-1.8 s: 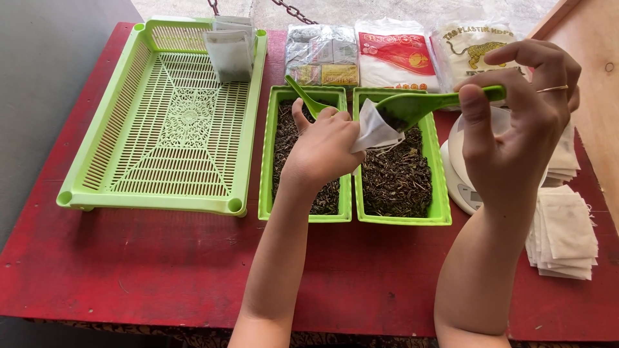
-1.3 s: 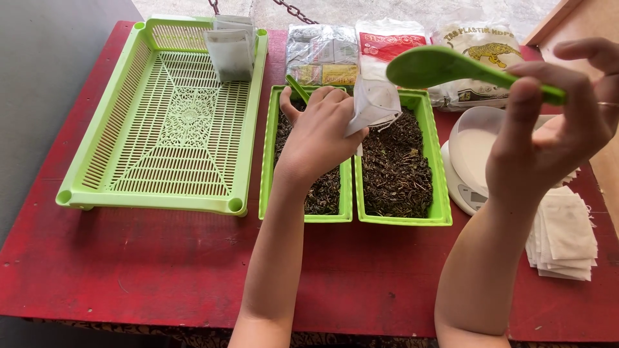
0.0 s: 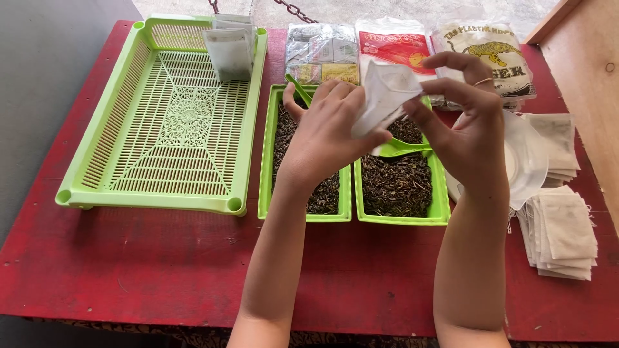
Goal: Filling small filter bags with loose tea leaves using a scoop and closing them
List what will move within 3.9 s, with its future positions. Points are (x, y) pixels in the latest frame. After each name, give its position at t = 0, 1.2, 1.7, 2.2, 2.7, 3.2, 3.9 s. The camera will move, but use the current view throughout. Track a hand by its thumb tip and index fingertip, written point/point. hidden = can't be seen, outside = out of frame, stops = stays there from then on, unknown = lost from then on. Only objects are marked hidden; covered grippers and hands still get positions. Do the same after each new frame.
white filter bag: (385, 99) (407, 65) (411, 66) (409, 74) (398, 80) (414, 71) (407, 94)
left hand: (394, 133)/(369, 111) (380, 117)/(367, 113) (382, 121)/(375, 128) (387, 117)/(377, 102) (384, 118)/(373, 114) (388, 117)/(377, 125) (389, 112)/(378, 123)
right hand: (406, 101)/(413, 95) (405, 109)/(403, 93) (390, 126)/(395, 107) (385, 127)/(395, 117) (392, 126)/(398, 115) (392, 123)/(399, 107) (406, 107)/(402, 102)

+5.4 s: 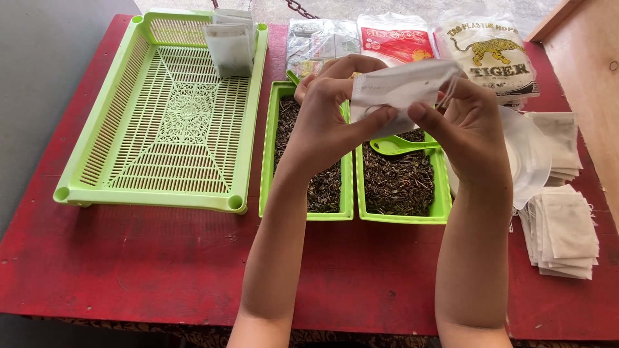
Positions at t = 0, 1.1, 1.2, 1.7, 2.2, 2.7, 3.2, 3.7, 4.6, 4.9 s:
white filter bag: (401, 95) (400, 84) (399, 84) (407, 83) (405, 85) (404, 90) (520, 103) (522, 127) (503, 123) (503, 123)
left hand: (394, 111)/(387, 112) (390, 104)/(376, 107) (385, 100)/(379, 93) (389, 95)/(381, 87) (380, 102)/(378, 99) (385, 106)/(375, 99) (483, 97)/(477, 106) (490, 119)/(486, 123) (486, 108)/(476, 83) (484, 108)/(475, 86)
right hand: (411, 108)/(413, 100) (407, 97)/(406, 95) (404, 97)/(404, 95) (409, 105)/(414, 90) (405, 105)/(409, 87) (414, 101)/(418, 90) (520, 113)/(535, 103) (532, 141)/(540, 137) (566, 137)/(574, 125) (562, 137)/(568, 126)

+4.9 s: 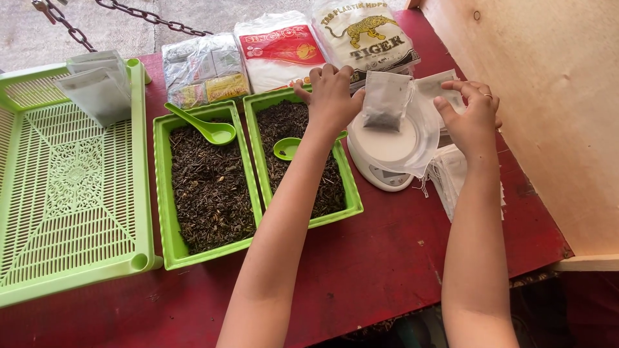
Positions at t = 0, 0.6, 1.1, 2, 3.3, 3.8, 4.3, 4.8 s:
white filter bag: (386, 102) (387, 102) (390, 101) (194, 94) (102, 108) (96, 106) stops
left hand: (363, 92)/(352, 73) (370, 88)/(361, 83) (371, 90)/(370, 89) (162, 92)/(156, 92) (71, 112)/(59, 101) (105, 92)/(107, 92) (345, 81)/(348, 83) (431, 93)/(428, 94)
right hand: (437, 102)/(440, 90) (409, 88)/(413, 84) (414, 95)/(418, 89) (211, 76)/(215, 68) (118, 97)/(115, 84) (147, 98)/(150, 95) (370, 74)/(370, 72) (465, 95)/(464, 96)

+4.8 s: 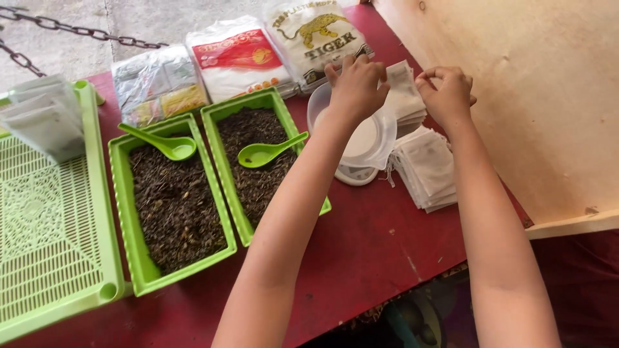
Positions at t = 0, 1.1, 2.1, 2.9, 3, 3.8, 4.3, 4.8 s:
white filter bag: (402, 89) (388, 57) (174, 112) (178, 155) (178, 161) (171, 156) (168, 155) (162, 146)
left hand: (386, 84)/(384, 84) (381, 80)/(370, 78) (153, 104)/(149, 109) (177, 140)/(174, 140) (177, 144)/(178, 148) (161, 134)/(156, 136) (157, 133)/(149, 135) (166, 134)/(152, 138)
right hand: (419, 82)/(418, 83) (412, 51)/(414, 49) (203, 103)/(204, 89) (195, 133)/(199, 127) (189, 143)/(182, 129) (169, 119)/(170, 119) (176, 128)/(185, 123) (179, 131)/(194, 126)

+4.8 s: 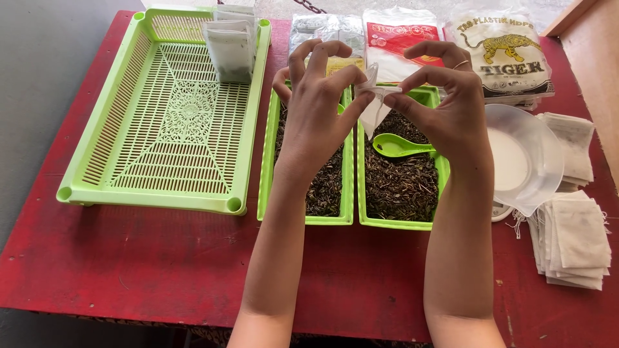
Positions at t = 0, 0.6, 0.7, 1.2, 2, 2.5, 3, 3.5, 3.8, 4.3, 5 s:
green plastic scoop: (409, 148) (409, 148) (409, 148) (409, 148) (409, 148) (409, 148) (411, 146) (397, 119) (397, 127) (423, 139) (411, 126)
white filter bag: (374, 104) (375, 110) (373, 111) (370, 120) (378, 100) (375, 97) (374, 100) (376, 104) stops
left hand: (371, 94)/(360, 93) (365, 94)/(357, 90) (361, 92)/(355, 91) (366, 95)/(360, 98) (407, 137)/(384, 74) (364, 110)/(360, 92) (353, 118)/(357, 94) (351, 123)/(359, 95) (350, 121)/(357, 95) (349, 121)/(358, 96) (352, 120)/(360, 101)
right hand: (383, 96)/(402, 97) (381, 92)/(404, 94) (380, 93)/(405, 96) (385, 93)/(390, 92) (405, 93)/(413, 83) (438, 119)/(442, 91) (446, 153)/(449, 148) (416, 107)/(415, 100) (410, 124)/(409, 114) (435, 132)/(436, 126) (421, 119)/(427, 117)

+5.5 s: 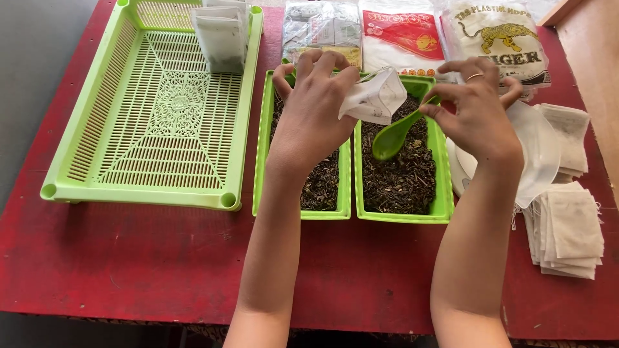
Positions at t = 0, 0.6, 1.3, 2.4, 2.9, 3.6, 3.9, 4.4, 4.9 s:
green plastic scoop: (404, 125) (406, 128) (410, 117) (450, 92) (439, 86) (435, 51) (449, 99) (411, 139) (410, 141)
white filter bag: (374, 98) (375, 98) (375, 103) (351, 116) (370, 120) (361, 85) (350, 76) (357, 76) (390, 78)
left hand: (346, 111)/(357, 91) (347, 113)/(356, 94) (333, 116)/(354, 99) (323, 130)/(325, 125) (350, 137)/(342, 136) (362, 100)/(359, 96) (347, 100)/(344, 84) (348, 98)/(347, 81) (403, 113)/(370, 79)
right hand: (415, 111)/(421, 108) (413, 125)/(413, 119) (421, 103)/(422, 105) (498, 64)/(493, 70) (476, 67)/(476, 75) (478, 76)/(477, 55) (486, 74)/(496, 75) (446, 116)/(455, 123) (394, 89)/(408, 85)

